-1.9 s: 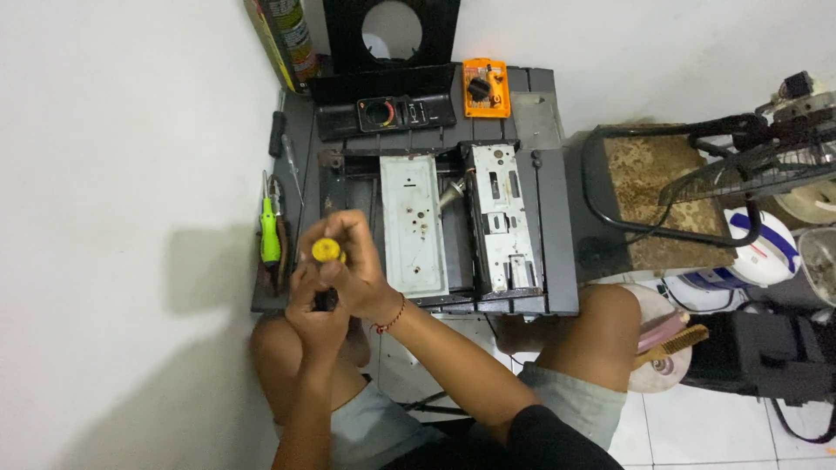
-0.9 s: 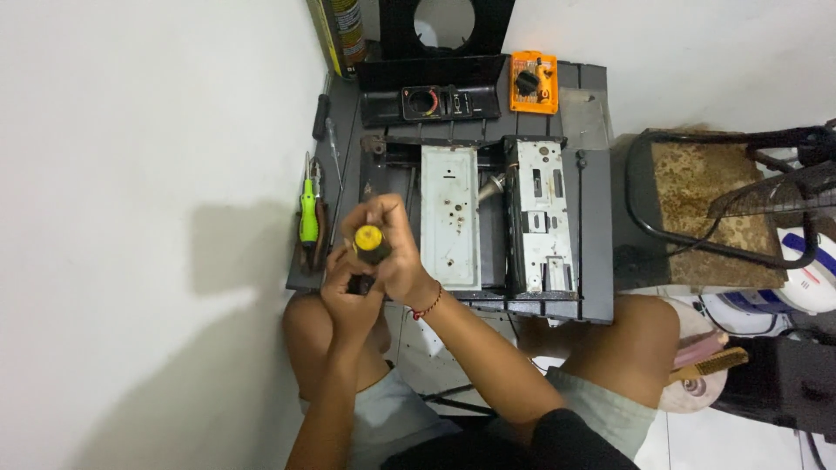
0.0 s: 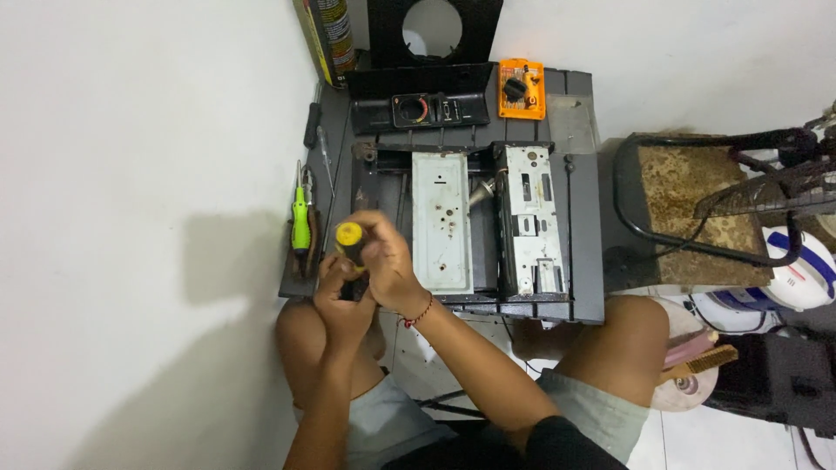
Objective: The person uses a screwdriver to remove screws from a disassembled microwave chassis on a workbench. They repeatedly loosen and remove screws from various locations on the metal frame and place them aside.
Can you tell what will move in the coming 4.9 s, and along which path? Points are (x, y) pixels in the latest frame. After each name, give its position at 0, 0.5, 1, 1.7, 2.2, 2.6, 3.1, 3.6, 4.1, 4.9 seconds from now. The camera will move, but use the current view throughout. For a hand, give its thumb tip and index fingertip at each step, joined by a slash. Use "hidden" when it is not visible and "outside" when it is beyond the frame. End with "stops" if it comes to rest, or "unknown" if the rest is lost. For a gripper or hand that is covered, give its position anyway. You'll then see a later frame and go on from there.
yellow and black screwdriver: (350, 243) (352, 242) (382, 238) (499, 281) (510, 318) (613, 198) (590, 169) (591, 152) (584, 223) (600, 192)
metal appliance chassis: (457, 223) (457, 223) (457, 223) (457, 223) (457, 223) (457, 223) (457, 223) (457, 223) (457, 223) (474, 244)
small black rubber foot: (351, 290) (352, 291) (353, 292) (409, 294) (483, 305) hidden hidden hidden (587, 161) (587, 161)
small black rubber foot: (366, 153) (366, 153) (366, 153) (366, 153) (366, 153) (366, 153) (366, 153) (366, 153) (366, 153) (377, 177)
left hand: (371, 268)/(368, 275) (376, 270)/(369, 269) (379, 273)/(371, 268) (421, 298)/(406, 282) (486, 309)/(479, 299) (385, 269)/(376, 255) (353, 272)/(345, 261) (353, 270)/(345, 261) (366, 222)/(341, 194) (397, 183)/(383, 168)
right hand: (371, 241)/(349, 226) (376, 245)/(361, 202) (364, 246)/(365, 217) (454, 287)/(466, 276) (484, 319)/(486, 301) (589, 202)/(592, 211) (572, 176)/(587, 190) (575, 160)/(586, 173) (560, 244)/(576, 254) (576, 210)/(594, 180)

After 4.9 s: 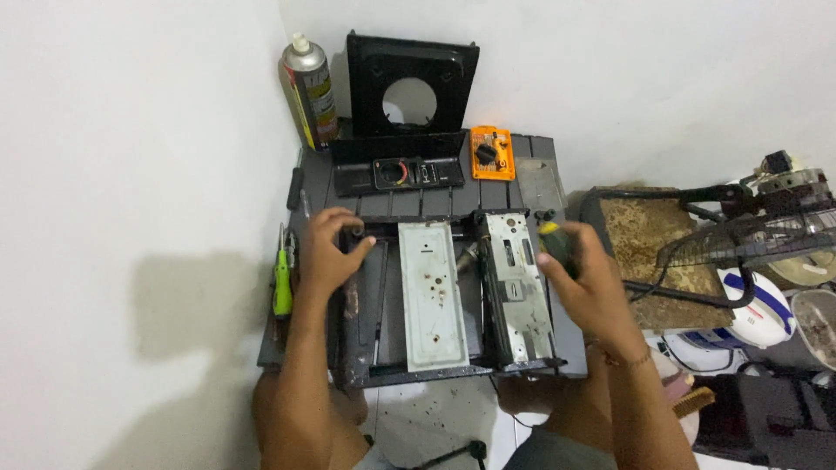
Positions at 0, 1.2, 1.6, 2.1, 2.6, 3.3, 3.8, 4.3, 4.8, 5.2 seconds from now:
yellow and black screwdriver: (556, 245) (352, 196) (347, 186) (362, 179) (345, 195) (345, 190) (344, 194) (353, 184) stops
small black rubber foot: (353, 235) (343, 244) stops
right hand: (537, 262)/(550, 235) (331, 205)/(349, 167) (328, 192)/(339, 162) (343, 166)/(340, 178) (357, 163)/(337, 153) (358, 154)/(334, 165) (360, 163)/(337, 154) (328, 173)/(349, 160) (339, 171)/(348, 160) (342, 176)/(348, 168)

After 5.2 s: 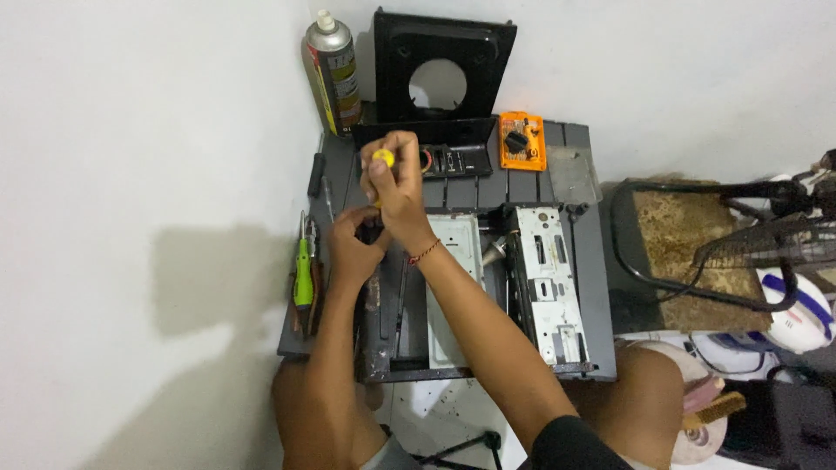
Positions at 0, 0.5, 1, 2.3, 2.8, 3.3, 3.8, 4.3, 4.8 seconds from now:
yellow and black screwdriver: (381, 168) (380, 174) (385, 172) (383, 168) (392, 166) (387, 165) (383, 170) (385, 165) (482, 179)
small black rubber foot: (370, 230) (374, 230) (370, 231) (372, 229) (373, 231) (372, 231) (374, 230) (376, 227) (403, 236)
left hand: (395, 222)/(383, 215) (389, 225)/(386, 214) (386, 228)/(383, 216) (393, 222)/(387, 214) (392, 229)/(386, 215) (391, 224)/(386, 212) (393, 225)/(385, 214) (392, 216)/(384, 206) (414, 240)/(413, 223)
right hand: (377, 157)/(382, 149) (406, 137)/(362, 147) (402, 143)/(393, 136) (400, 152)/(388, 141) (407, 150)/(384, 135) (388, 163)/(391, 144) (386, 141)/(363, 134) (392, 153)/(374, 127) (526, 163)/(499, 126)

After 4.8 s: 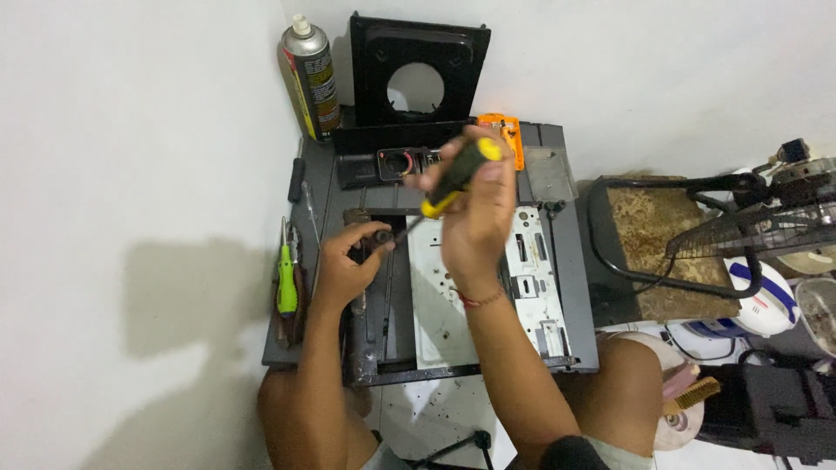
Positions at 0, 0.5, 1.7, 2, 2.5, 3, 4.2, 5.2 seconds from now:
yellow and black screwdriver: (455, 180) (404, 254) (577, 214) (609, 244) (621, 352) (649, 363) (639, 376) (626, 357)
metal appliance chassis: (456, 294) (456, 294) (456, 294) (456, 294) (456, 294) (436, 281) (431, 282) (424, 276)
small black rubber foot: (379, 239) (378, 258) (570, 212) (556, 224) stops
left hand: (393, 243)/(391, 226) (391, 257)/(394, 240) (367, 227)/(365, 224) (364, 241)/(362, 229) (417, 376)/(413, 351) (413, 363)/(402, 341) (408, 365)/(399, 346) (399, 370)/(387, 342)
right hand: (495, 162)/(469, 127) (394, 264)/(398, 254) (563, 220)/(577, 220) (581, 254)/(597, 242) (597, 360)/(600, 334) (673, 368)/(680, 341) (656, 381)/(690, 364) (668, 356)/(680, 339)

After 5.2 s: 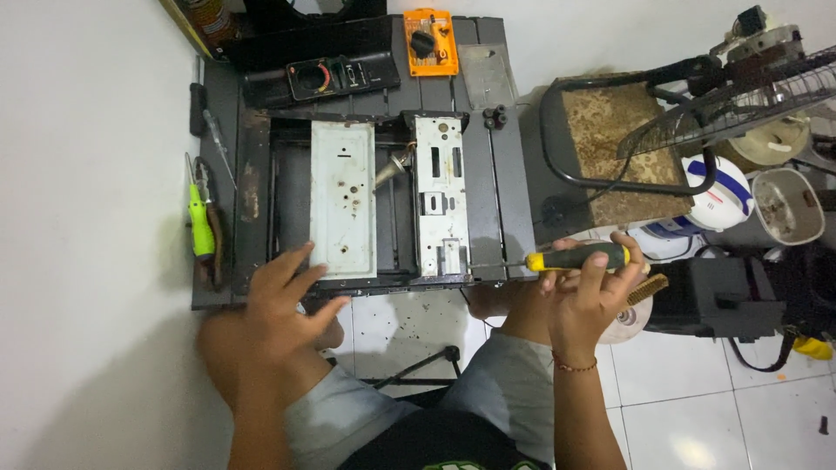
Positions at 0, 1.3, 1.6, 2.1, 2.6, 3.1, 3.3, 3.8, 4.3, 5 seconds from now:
yellow and black screwdriver: (567, 260) (522, 261) (521, 262) (518, 262) (506, 272) (464, 255) (456, 267) (487, 261) (467, 245) (470, 235)
left hand: (344, 300)/(324, 272) (439, 278)/(433, 269) stops
right hand: (605, 253)/(620, 236) (541, 263)/(561, 236) (539, 263)/(559, 239) (534, 264)/(556, 239) (504, 270)/(537, 246) (430, 259)/(459, 228) (437, 286)/(435, 239) (493, 272)/(516, 238) (491, 255)/(484, 222) (476, 243)/(490, 206)

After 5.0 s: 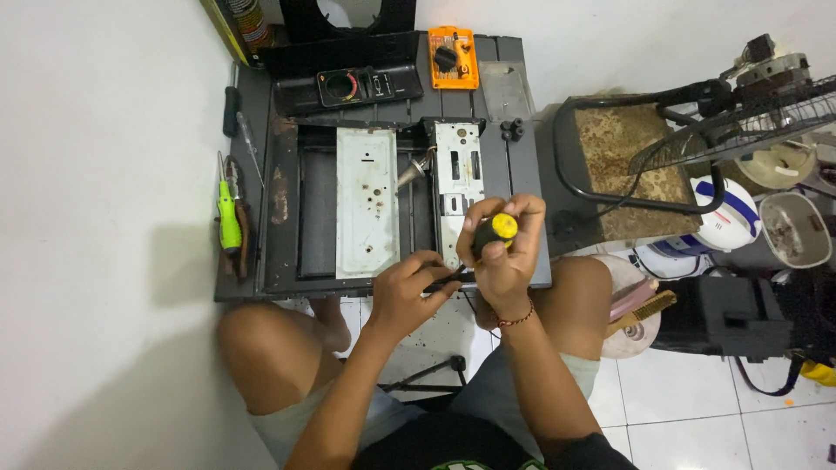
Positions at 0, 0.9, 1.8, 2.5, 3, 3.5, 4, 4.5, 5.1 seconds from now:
yellow and black screwdriver: (491, 236) (491, 228) (496, 241) (499, 242) (490, 235) (524, 241) (436, 289) (446, 332) (446, 335)
left hand: (458, 278)/(451, 273) (456, 279)/(450, 273) (455, 281)/(456, 271) (456, 280)/(455, 270) (459, 279)/(457, 271) (455, 274)/(457, 274) (394, 251)/(399, 248) (430, 263)/(427, 271) (434, 268)/(430, 280)
right hand: (498, 243)/(511, 211) (530, 222)/(492, 204) (503, 251)/(505, 219) (528, 231)/(507, 219) (516, 245)/(489, 221) (544, 252)/(513, 221) (431, 313)/(444, 280) (445, 279)/(444, 274) (442, 278)/(437, 274)

